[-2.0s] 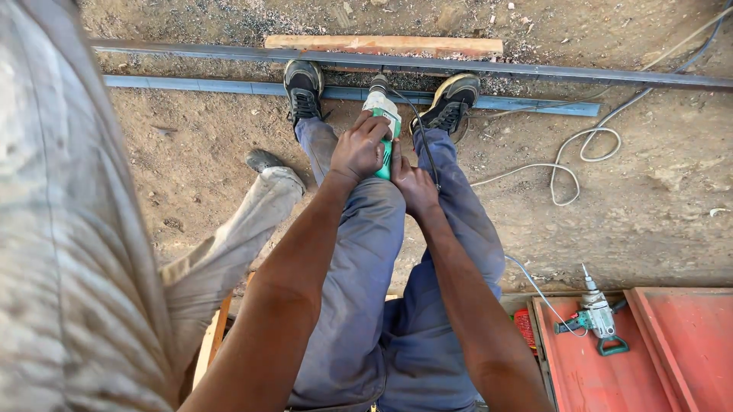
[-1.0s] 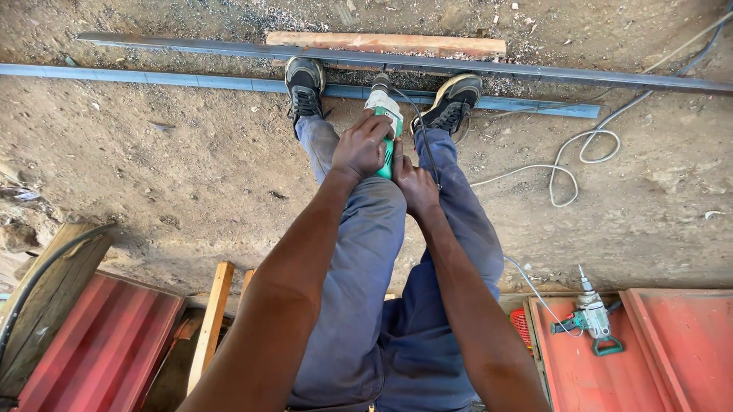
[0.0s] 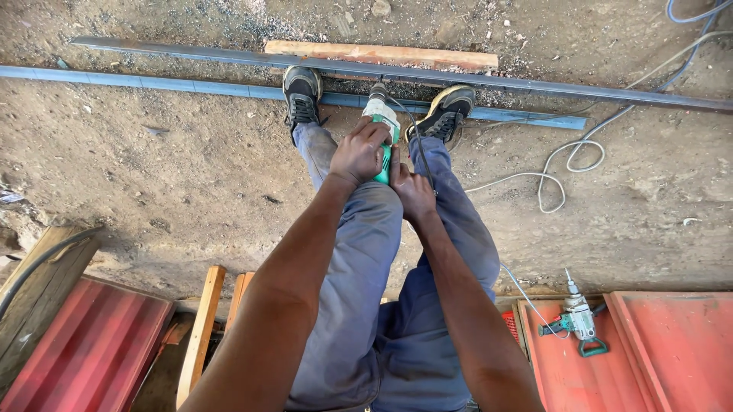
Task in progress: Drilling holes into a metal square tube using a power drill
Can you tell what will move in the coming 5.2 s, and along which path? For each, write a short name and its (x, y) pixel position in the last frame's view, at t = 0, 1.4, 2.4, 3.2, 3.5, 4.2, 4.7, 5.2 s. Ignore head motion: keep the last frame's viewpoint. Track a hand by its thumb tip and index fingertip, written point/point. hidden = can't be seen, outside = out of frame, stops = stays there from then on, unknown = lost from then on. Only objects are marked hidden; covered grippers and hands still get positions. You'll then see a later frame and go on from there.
green and silver power drill: (380, 135) (381, 136) (381, 134) (376, 133) (364, 165) (350, 146) (346, 140) (348, 138)
left hand: (379, 149)/(386, 146) (379, 148)/(386, 140) (377, 147)/(385, 143) (369, 137)/(376, 134) (375, 157)/(357, 130) (366, 135)/(339, 115) (361, 130)/(334, 109) (360, 127)/(333, 107)
right hand: (393, 187)/(394, 146) (394, 187)/(394, 144) (395, 186)/(395, 145) (394, 174)/(386, 140) (374, 220)/(382, 177) (344, 189)/(365, 153) (349, 184)/(364, 147) (351, 184)/(365, 146)

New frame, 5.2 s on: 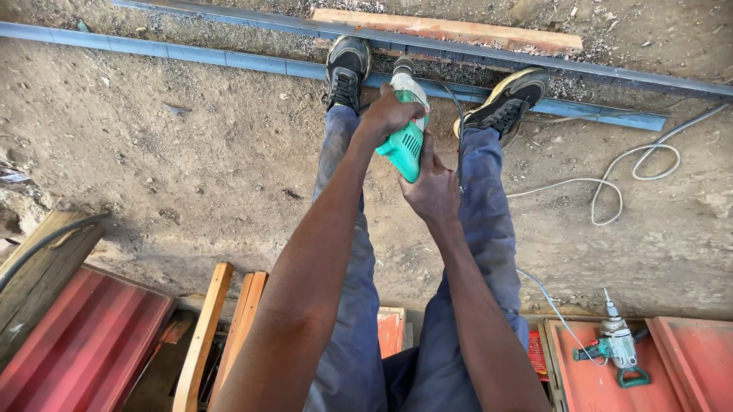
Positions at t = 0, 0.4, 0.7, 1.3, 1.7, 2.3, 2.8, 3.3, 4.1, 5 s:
left hand: (421, 110)/(387, 87) (422, 113)/(387, 88) (423, 116)/(388, 90) (426, 113)/(392, 86) (430, 110)/(394, 87) (431, 108)/(388, 77) (430, 109)/(395, 86) (405, 120)/(400, 108) (411, 128)/(414, 120) (407, 126)/(411, 115)

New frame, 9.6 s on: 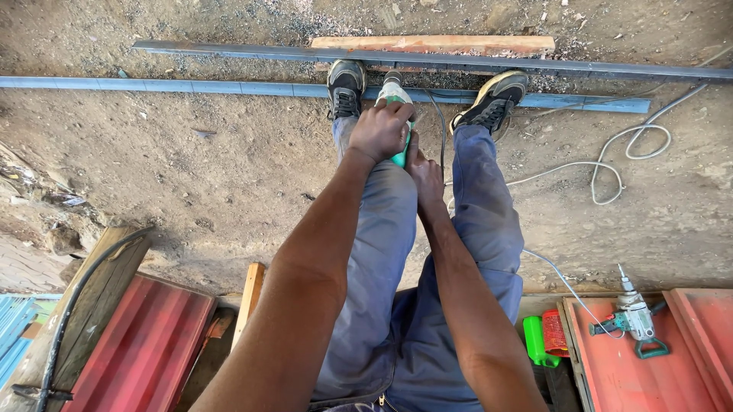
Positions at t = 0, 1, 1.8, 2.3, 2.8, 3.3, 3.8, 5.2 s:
green and silver power drill: (394, 119) (393, 118) (395, 118) (394, 116) (386, 143) (399, 200) (401, 176) (382, 131)
left hand: (404, 125)/(409, 116) (404, 124)/(408, 116) (406, 123)/(410, 115) (401, 120)/(405, 113) (381, 140)/(384, 126) (404, 166)/(406, 167) (403, 142)/(410, 148) (382, 99)/(387, 105)
right hand: (405, 170)/(417, 131) (408, 170)/(416, 130) (411, 167)/(412, 134) (420, 161)/(413, 133) (392, 195)/(405, 152) (406, 244)/(419, 210) (406, 217)/(421, 179) (394, 169)/(403, 133)

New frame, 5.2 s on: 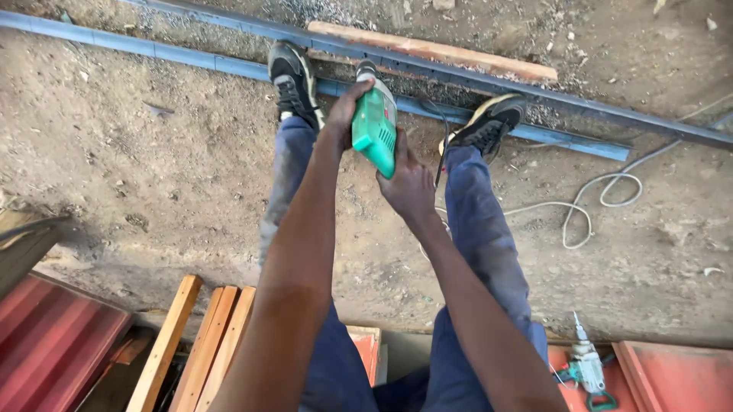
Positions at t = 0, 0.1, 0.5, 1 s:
green and silver power drill: (374, 120) (376, 117) (365, 119) (354, 121)
left hand: (382, 82)/(383, 95) (383, 75)/(387, 90) (378, 77)/(379, 91) (360, 80)/(376, 101)
right hand: (382, 167)/(399, 126) (383, 165)/(401, 121) (363, 167)/(388, 127) (349, 171)/(380, 131)

